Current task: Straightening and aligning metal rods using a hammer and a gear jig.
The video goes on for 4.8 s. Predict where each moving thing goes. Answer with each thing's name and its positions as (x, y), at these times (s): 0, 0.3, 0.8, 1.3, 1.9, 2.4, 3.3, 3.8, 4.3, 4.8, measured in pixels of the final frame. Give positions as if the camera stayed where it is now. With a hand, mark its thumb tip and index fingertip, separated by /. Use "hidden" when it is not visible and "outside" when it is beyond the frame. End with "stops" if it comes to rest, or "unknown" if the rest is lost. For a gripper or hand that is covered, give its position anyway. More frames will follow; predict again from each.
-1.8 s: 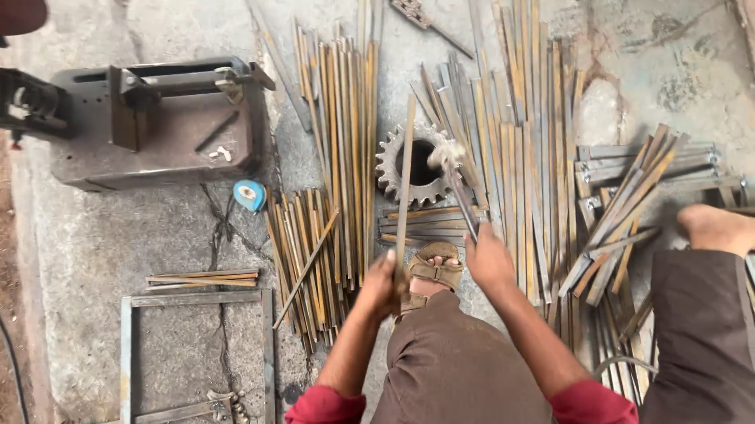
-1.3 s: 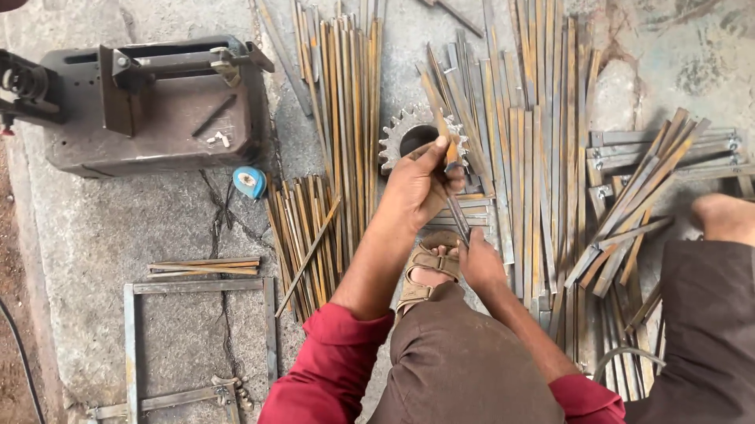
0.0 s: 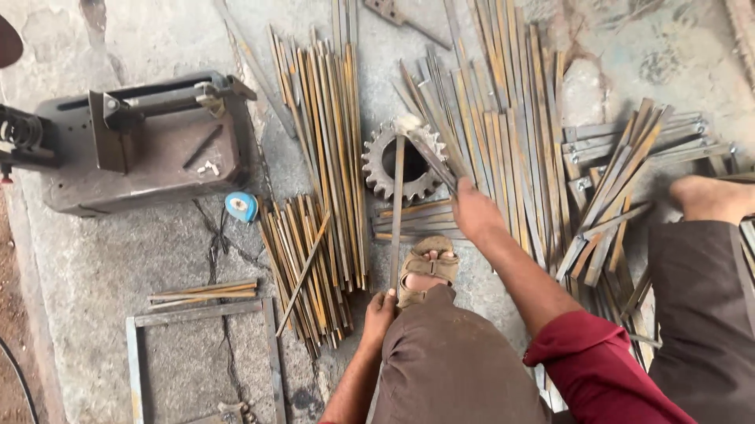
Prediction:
claw hammer: (429, 154) (469, 210) (478, 256) (478, 256) (465, 246) (477, 232) (468, 157) (413, 164) (462, 212) (462, 210)
rusty flat metal bar: (396, 218) (398, 209) (414, 234) (423, 186) (430, 153) (393, 210) (387, 220) (385, 221) (403, 151) (402, 131)
left hand: (393, 291)/(395, 304) (395, 283)/(398, 289) (402, 235)/(394, 224) (423, 222)/(433, 222) (431, 174)/(444, 163) (387, 288)/(393, 296) (383, 299)/(393, 317) (383, 299)/(393, 317) (409, 181)/(421, 177) (402, 146)/(423, 140)
right hand: (460, 193)/(469, 187) (472, 249)/(482, 258) (484, 235)/(483, 223) (429, 192)/(423, 185) (476, 283)/(486, 266) (492, 285)/(495, 285) (449, 200)/(466, 192) (439, 200)/(449, 195) (471, 257)/(485, 255) (470, 256)/(483, 251)

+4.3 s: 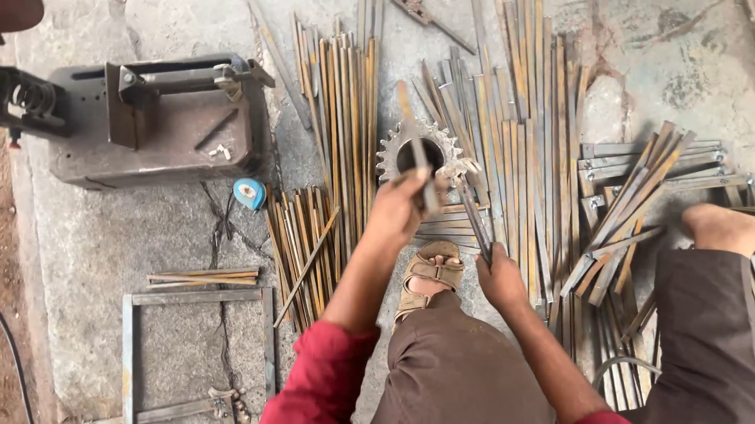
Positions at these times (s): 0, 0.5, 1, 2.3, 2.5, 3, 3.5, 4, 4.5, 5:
claw hammer: (471, 210) (470, 208) (472, 208) (474, 92) (436, 140) (456, 204) (459, 213) (452, 210) (446, 160) (437, 165)
rusty flat metal bar: (416, 144) (418, 124) (418, 124) (403, 200) (403, 208) (404, 164) (415, 127) (398, 165) (398, 205) (401, 214)
left hand: (420, 174)/(432, 171) (417, 138)/(437, 134) (412, 140)/(440, 130) (398, 288)/(399, 294) (397, 292)/(400, 298) (409, 199)/(413, 195) (415, 143)/(432, 137) (404, 224)/(406, 217) (392, 280)/(397, 277) (387, 276)/(396, 287)
right hand: (476, 256)/(490, 255) (475, 255)/(488, 251) (476, 257)/(490, 250) (467, 156)/(484, 148) (463, 174)/(470, 169) (467, 251)/(480, 244) (466, 251)/(480, 240) (461, 256)/(468, 257) (465, 211)/(476, 205) (459, 212)/(472, 208)

